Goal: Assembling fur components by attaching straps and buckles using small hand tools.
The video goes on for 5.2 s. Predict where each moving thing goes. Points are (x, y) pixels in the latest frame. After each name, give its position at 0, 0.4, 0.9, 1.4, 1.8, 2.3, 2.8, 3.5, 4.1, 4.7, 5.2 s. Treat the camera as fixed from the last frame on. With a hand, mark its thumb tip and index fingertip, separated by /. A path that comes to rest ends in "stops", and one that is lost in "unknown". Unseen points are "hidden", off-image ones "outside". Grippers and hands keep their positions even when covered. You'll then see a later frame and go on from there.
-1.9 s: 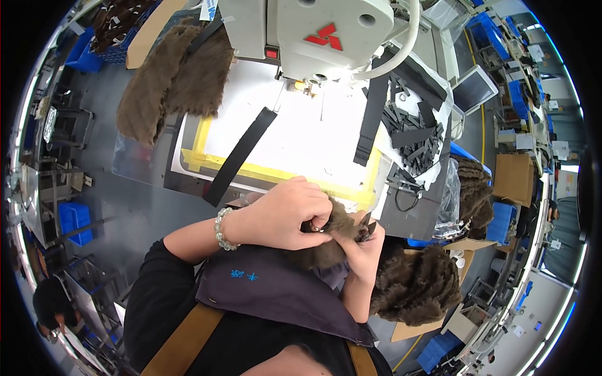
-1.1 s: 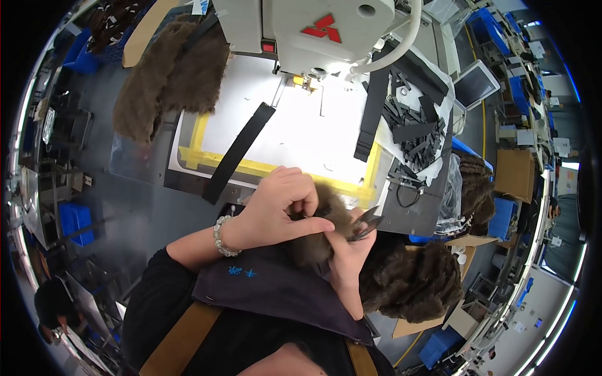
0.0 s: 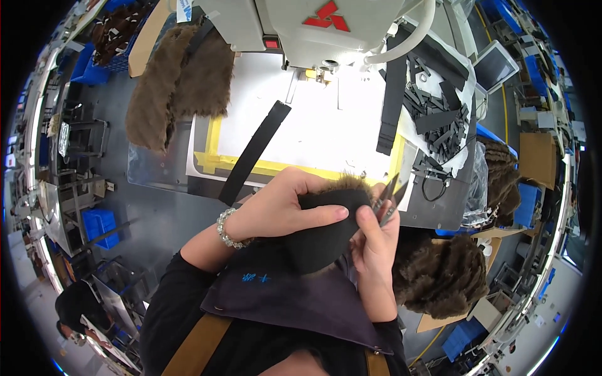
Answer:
brown fur piece with black backing and metal ring: (327, 226) (336, 227) (329, 233) (325, 234) (324, 236) (326, 235) (333, 230) (341, 209) (319, 184) (326, 199) (333, 230)
metal thread snips: (388, 200) (386, 241) (361, 227) (354, 227) (353, 228) (353, 224) (370, 227) (390, 203) (366, 169) (356, 196) (360, 223)
left hand: (343, 211)/(340, 203) (334, 210)/(308, 206) (323, 217)/(333, 201) (316, 217)/(329, 202) (330, 219)/(293, 214) (337, 217)/(300, 214) (343, 214)/(313, 214) (342, 194)/(354, 177) (317, 174)/(323, 159) (326, 196)/(336, 175) (333, 225)/(348, 200)
right hand: (356, 205)/(366, 199) (366, 251)/(398, 211) (366, 237)/(374, 213) (363, 237)/(370, 213) (364, 237)/(370, 214) (360, 231)/(365, 216) (366, 230)/(374, 212) (365, 202)/(380, 181) (347, 170)/(356, 153) (355, 204)/(359, 170) (369, 234)/(373, 210)

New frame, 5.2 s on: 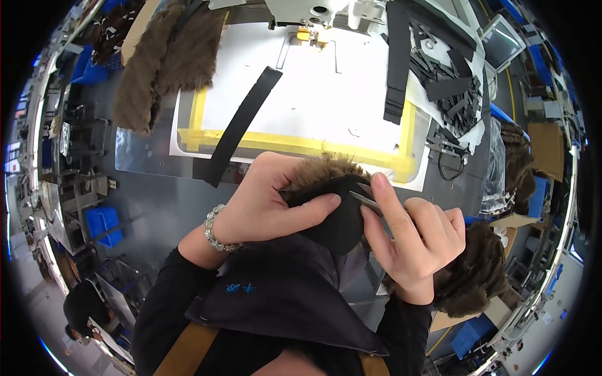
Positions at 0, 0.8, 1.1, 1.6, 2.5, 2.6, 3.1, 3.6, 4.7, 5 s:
brown fur piece with black backing and metal ring: (334, 209) (348, 265) (343, 268) (334, 270) (329, 250) (327, 251) (325, 251) (336, 235) (355, 199) (344, 199)
metal thread snips: (369, 199) (378, 247) (377, 252) (370, 255) (366, 240) (364, 239) (360, 233) (400, 237) (382, 229) (357, 231)
left hand: (333, 202)/(351, 169) (353, 254)/(372, 230) (348, 259)/(368, 234) (340, 261)/(361, 236) (329, 238)/(347, 217) (329, 237)/(346, 213) (332, 239)/(343, 217) (339, 223)/(346, 208) (329, 226)/(326, 215) (323, 223)/(323, 217)
right hand: (380, 215)/(384, 180) (387, 257)/(402, 243) (384, 260)/(400, 247) (379, 258)/(388, 247) (375, 250)/(381, 231) (374, 250)/(380, 229) (372, 245)/(374, 225) (381, 225)/(399, 195) (348, 206)/(362, 203) (338, 213)/(353, 211)

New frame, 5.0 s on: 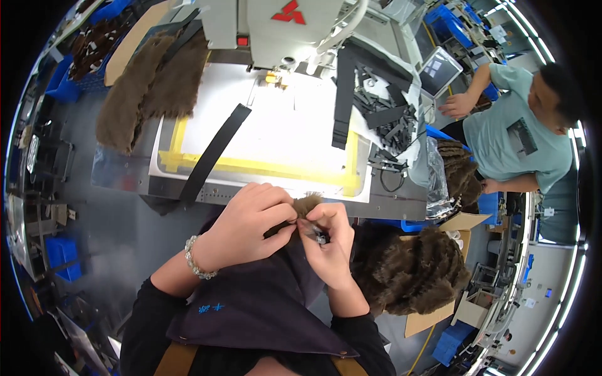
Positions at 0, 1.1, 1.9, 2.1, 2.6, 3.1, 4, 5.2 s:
brown fur piece with black backing and metal ring: (305, 207) (298, 225) (320, 228) (321, 226) (306, 206) (304, 205) (295, 223) (308, 241)
metal thread snips: (318, 233) (328, 244) (361, 255) (360, 250) (356, 227) (301, 214) (322, 222) (340, 231)
left hand: (289, 228)/(289, 220) (287, 232)/(287, 226) (295, 236)/(288, 238) (297, 240)/(289, 240) (284, 219)/(277, 221) (286, 220)/(278, 222) (267, 218)/(263, 219) (291, 229)/(289, 224)
right hand: (300, 221)/(313, 216) (303, 224)/(327, 230) (328, 235)/(351, 239) (329, 232)/(351, 235) (336, 235)/(357, 187) (320, 230)/(319, 202) (304, 224)/(294, 210) (321, 236)/(316, 226)

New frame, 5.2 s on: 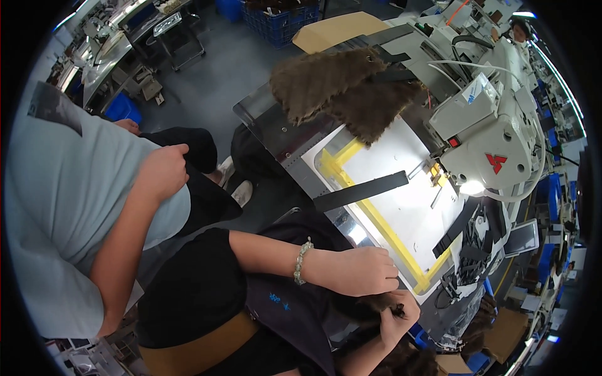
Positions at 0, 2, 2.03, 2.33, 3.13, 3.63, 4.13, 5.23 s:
brown fur piece with black backing and metal ring: (376, 303) (410, 288) (408, 287) (404, 289) (398, 279) (399, 275) (415, 272) (342, 67)
metal thread snips: (399, 311) (424, 319) (421, 315) (420, 304) (432, 279) (430, 273) (423, 270) (426, 287)
left hand: (375, 287)/(377, 283) (381, 277)/(386, 278) (382, 278)/(387, 278) (388, 275)/(386, 271) (381, 246)/(393, 256) (387, 246)/(399, 257) (423, 249)/(435, 265) outside
right hand: (382, 305)/(387, 296) (408, 299)/(434, 279) (405, 297)/(431, 277) (390, 298)/(409, 273) (410, 274)/(411, 264) (410, 268)/(411, 260) (406, 262)/(406, 257) (425, 271)/(414, 276)

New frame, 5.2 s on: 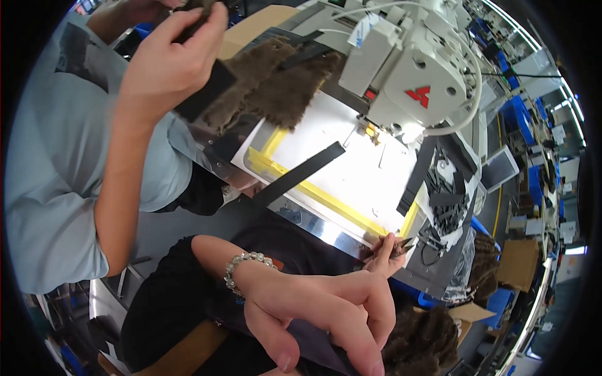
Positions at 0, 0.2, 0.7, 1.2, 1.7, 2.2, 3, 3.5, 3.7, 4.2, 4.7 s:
brown fur piece with black backing and metal ring: (209, 86) (209, 86) (209, 86) (209, 86) (209, 86) (209, 86) (209, 86) (219, 55) (219, 99) (215, 127) (349, 238)
left hand: outside outside outside (335, 256)/(330, 249) (288, 190)/(283, 187) (296, 176)/(298, 173) (213, 117)/(192, 95) (210, 50)/(190, 22) (225, 41)/(204, 28) (230, 107)/(229, 78) (351, 216)/(366, 199)
right hand: (394, 233)/(385, 241) (395, 234)/(385, 241) (396, 234)/(386, 241) (396, 234)/(385, 241) (400, 238)/(388, 240) (395, 236)/(387, 242) (400, 238)/(386, 241) (400, 239)/(387, 243) (399, 239)/(386, 243) (399, 238)/(382, 241) (371, 231)/(386, 211)

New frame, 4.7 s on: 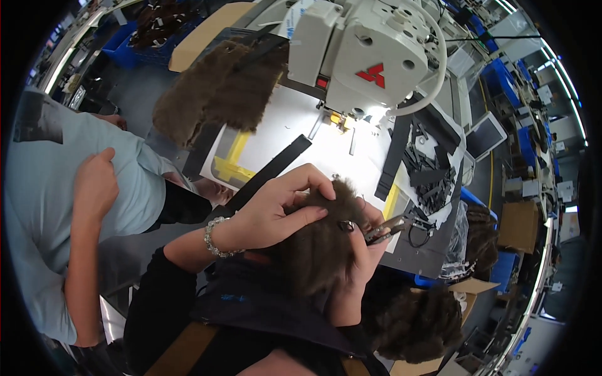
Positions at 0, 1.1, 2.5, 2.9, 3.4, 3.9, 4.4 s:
brown fur piece with black backing and metal ring: (322, 237) (335, 211) (319, 226) (320, 226) (313, 222) (312, 215) (315, 214)
metal thread snips: (385, 230) (382, 210) (366, 210) (369, 206) (373, 203) (376, 210) (353, 212)
left hand: (318, 216)/(331, 199) (328, 221)/(336, 206) (320, 202)/(329, 193) (321, 200)/(326, 194) (323, 203)/(331, 188) (321, 191)/(326, 181) (324, 197)/(336, 186)
right hand: (345, 226)/(361, 203) (348, 205)/(369, 196) (330, 204)/(359, 198) (334, 201)/(361, 198) (336, 203)/(358, 193) (347, 201)/(360, 192) (342, 217)/(355, 189)

